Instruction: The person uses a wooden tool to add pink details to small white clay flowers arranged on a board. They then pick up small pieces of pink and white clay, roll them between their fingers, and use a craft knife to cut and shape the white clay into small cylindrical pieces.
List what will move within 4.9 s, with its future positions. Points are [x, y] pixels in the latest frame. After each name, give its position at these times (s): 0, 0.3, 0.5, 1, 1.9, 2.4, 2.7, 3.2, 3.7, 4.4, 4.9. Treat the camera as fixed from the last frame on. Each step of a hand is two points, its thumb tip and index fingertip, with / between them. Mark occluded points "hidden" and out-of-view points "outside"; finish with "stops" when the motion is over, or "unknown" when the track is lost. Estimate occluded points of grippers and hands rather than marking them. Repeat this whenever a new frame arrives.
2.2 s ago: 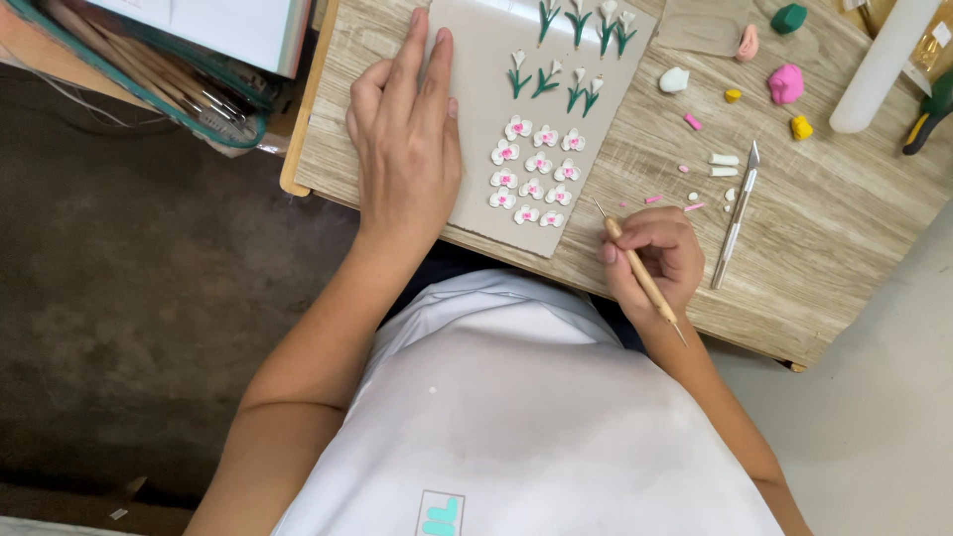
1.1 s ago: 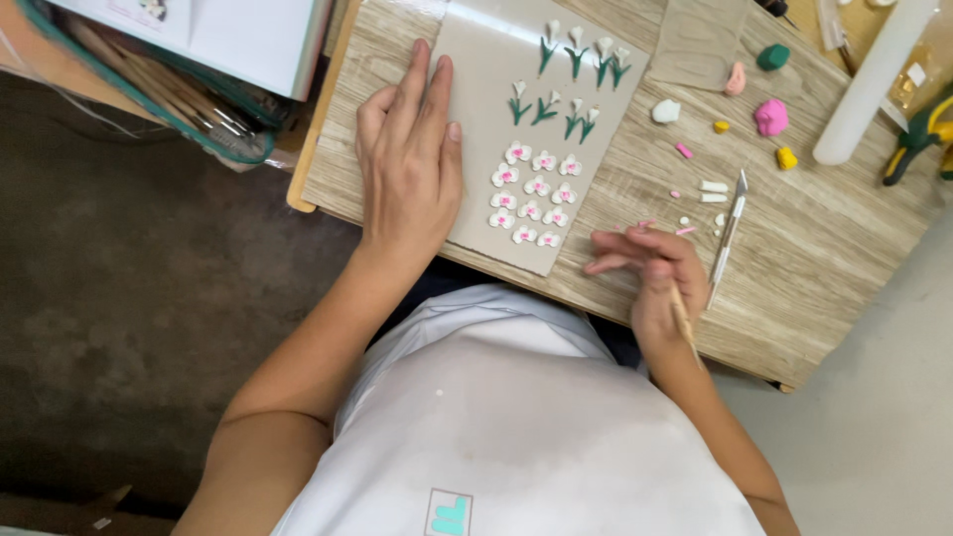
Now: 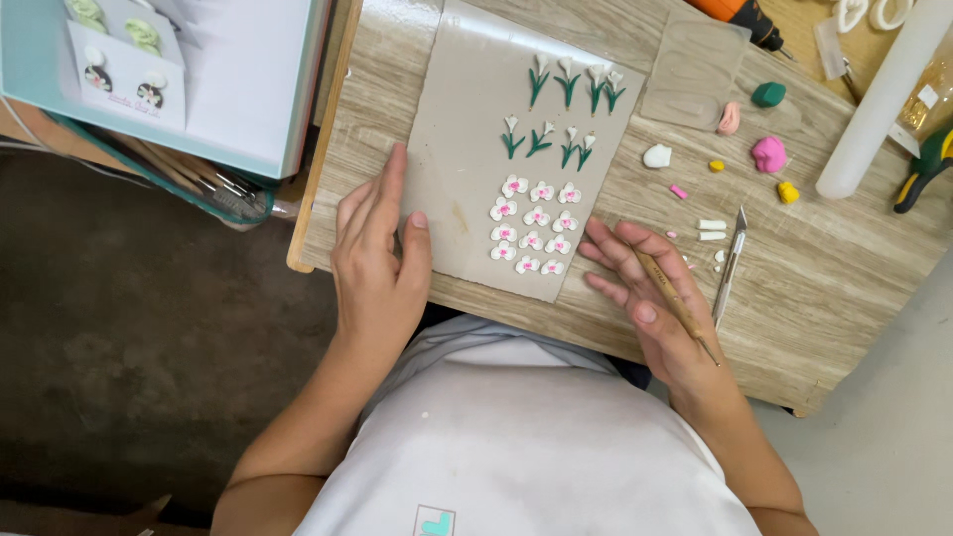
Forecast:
gray board with clay flowers: [503, 161] [508, 132] [510, 112] [511, 93] [553, 127] stops
wooden dotting tool: [669, 293] [672, 269] [671, 253] [677, 246] [824, 304] [812, 310] [789, 306] [816, 334] stops
small pink clay ball: [639, 283] [639, 283] [639, 283] [639, 283] [639, 283] [680, 295] hidden hidden hidden [689, 317] [692, 321]
left hand: [415, 215]/[401, 150] [420, 183]/[404, 115] [425, 163]/[409, 95] [421, 147]/[401, 74] [622, 273]/[633, 252] [656, 279]/[649, 279] [650, 281]/[641, 280] [633, 285]/[623, 285] [641, 280]/[632, 283] [661, 297]/[663, 293] [669, 301]/[669, 288]
right hand: [638, 315]/[621, 226] [642, 293]/[627, 203] [636, 277]/[629, 186] [623, 248]/[633, 170] [752, 282]/[750, 317] [761, 291]/[780, 292] [749, 288]/[770, 290] [730, 300]/[730, 300] [689, 313]/[689, 309] [666, 322]/[692, 305] [686, 317]/[690, 311]

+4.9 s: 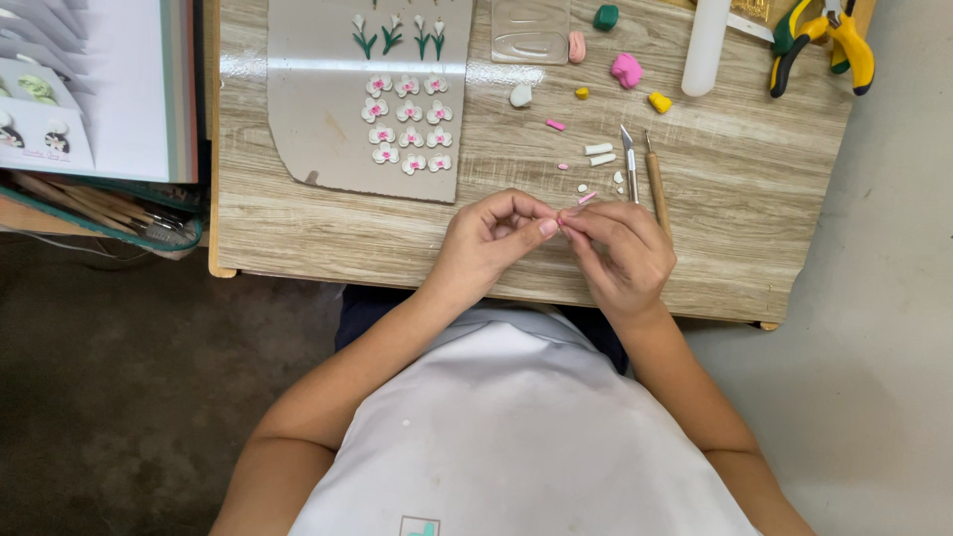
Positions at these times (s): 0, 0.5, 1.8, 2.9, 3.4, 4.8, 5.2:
left hand: [557, 221]/[557, 211] [561, 234]/[564, 224] [551, 245]/[569, 237] [551, 254]/[560, 241] [548, 255]/[548, 254] [581, 215]/[586, 200] [559, 206]/[562, 191]
right hand: [563, 225]/[564, 218] [564, 232]/[566, 226] [564, 241]/[563, 232] [560, 250]/[559, 241] [558, 263]/[555, 239] [621, 213]/[622, 204] [599, 210]/[599, 200]

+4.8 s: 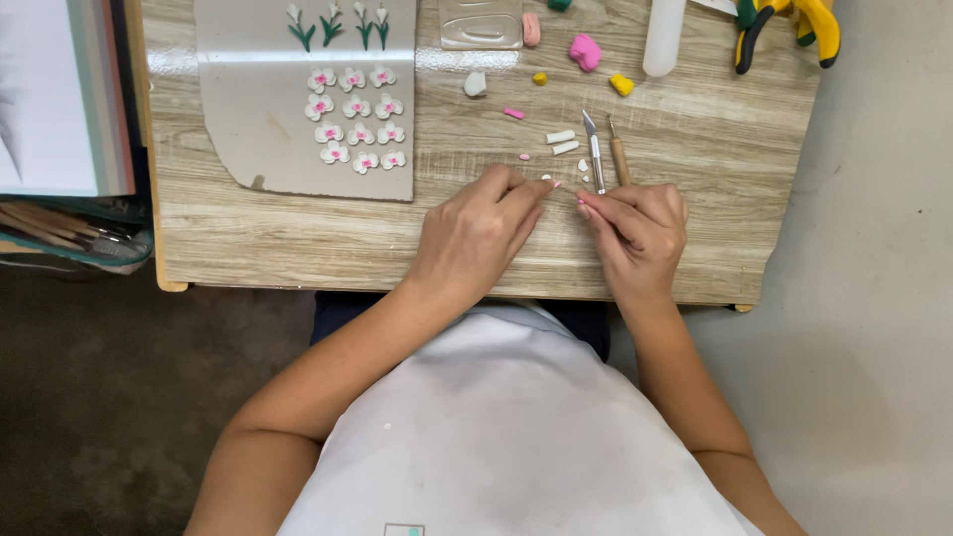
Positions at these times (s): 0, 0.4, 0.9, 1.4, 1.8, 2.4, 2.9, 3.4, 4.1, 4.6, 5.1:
silver craft knife: [599, 170] [599, 170] [599, 170] [599, 170] [599, 170] [599, 170] [599, 170] [599, 170] [651, 120] [631, 110] [631, 110]
thin light pink clay strip: [555, 185] [555, 185] [555, 185] hidden hidden hidden [556, 99] stops
left hand: [540, 209]/[545, 193] [517, 200]/[519, 184] [472, 214]/[478, 196] [488, 205]/[491, 191] [483, 210]/[489, 198] [494, 181]/[499, 172] [497, 157]/[500, 149] [504, 167]/[506, 156] [482, 140]/[484, 130] [507, 167]/[510, 153] [506, 180]/[505, 173]
right hand: [583, 204]/[583, 195] [561, 202]/[560, 191] [552, 178]/[550, 166] [552, 195]/[554, 191] [532, 157]/[536, 158] [526, 149]/[537, 145] [575, 98]/[570, 93] [590, 197]/[610, 189] [623, 166]/[643, 162] [586, 164]/[592, 159] [568, 184]/[577, 185]

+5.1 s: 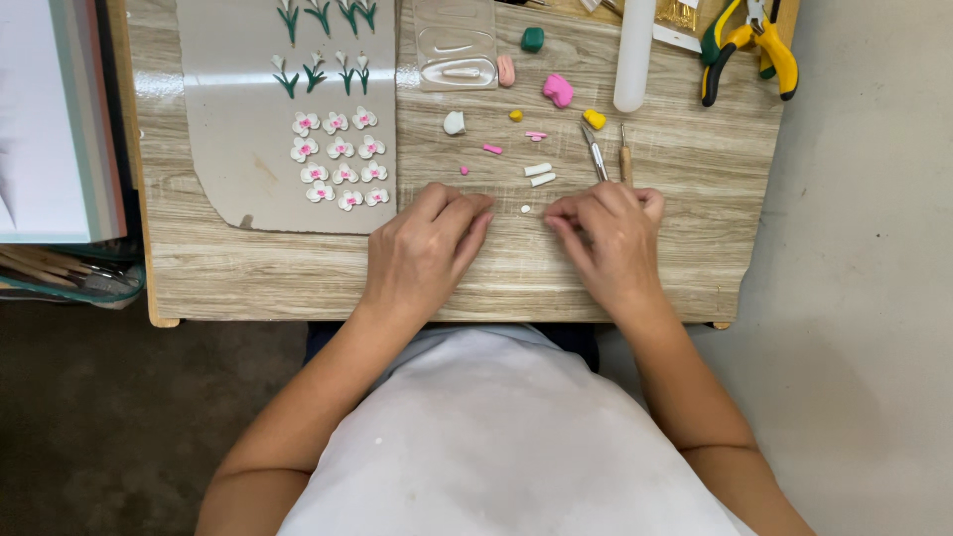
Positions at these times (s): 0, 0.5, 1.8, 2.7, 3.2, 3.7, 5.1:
wooden dotting tool: [627, 171] [627, 171] [627, 171] [627, 171] [627, 171] [630, 187] [626, 197]
silver craft knife: [599, 162] [599, 162] [599, 162] [599, 162] [599, 162] [599, 162] [579, 320]
white clay cylinder: [543, 179] [543, 179] [543, 179] [540, 216] stops
left hand: [487, 216]/[487, 209] [471, 215]/[474, 208] [471, 221]/[475, 214] [473, 234]/[474, 229] [482, 242]/[483, 235] [488, 246]/[489, 241] [492, 248]/[492, 245]
right hand: [549, 214]/[557, 215] [525, 211]/[525, 209] [573, 172]/[564, 161] [547, 219]/[552, 216] [603, 205]/[615, 208] [631, 197]/[639, 191] [582, 293]/[557, 261]

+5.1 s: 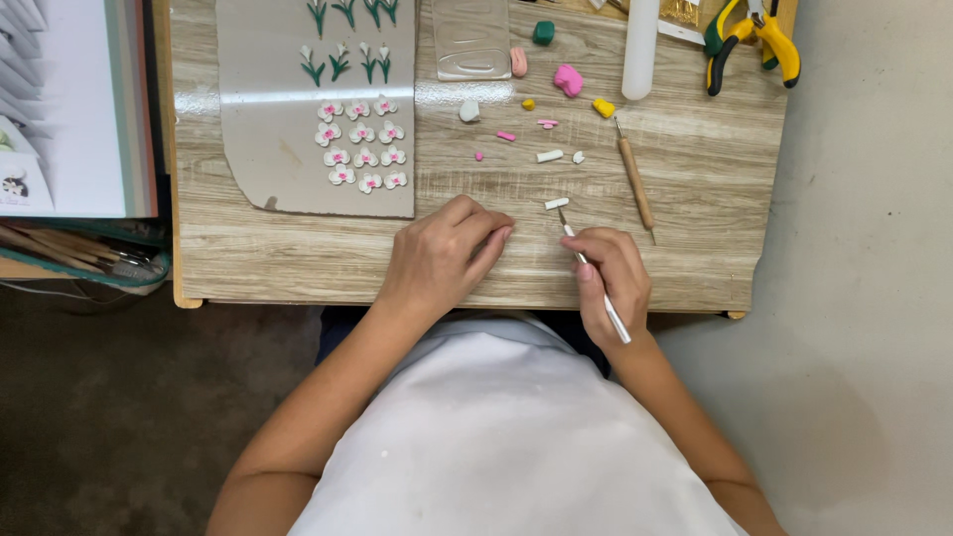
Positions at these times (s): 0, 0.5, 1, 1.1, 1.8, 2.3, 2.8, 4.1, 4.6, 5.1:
silver craft knife: [593, 278] [574, 269] [568, 272] [567, 272] [564, 273] [562, 274] [557, 276] [571, 272] [567, 272] [561, 273]
right hand: [594, 270]/[569, 243] [571, 259]/[575, 260] [567, 262]/[573, 275] stops

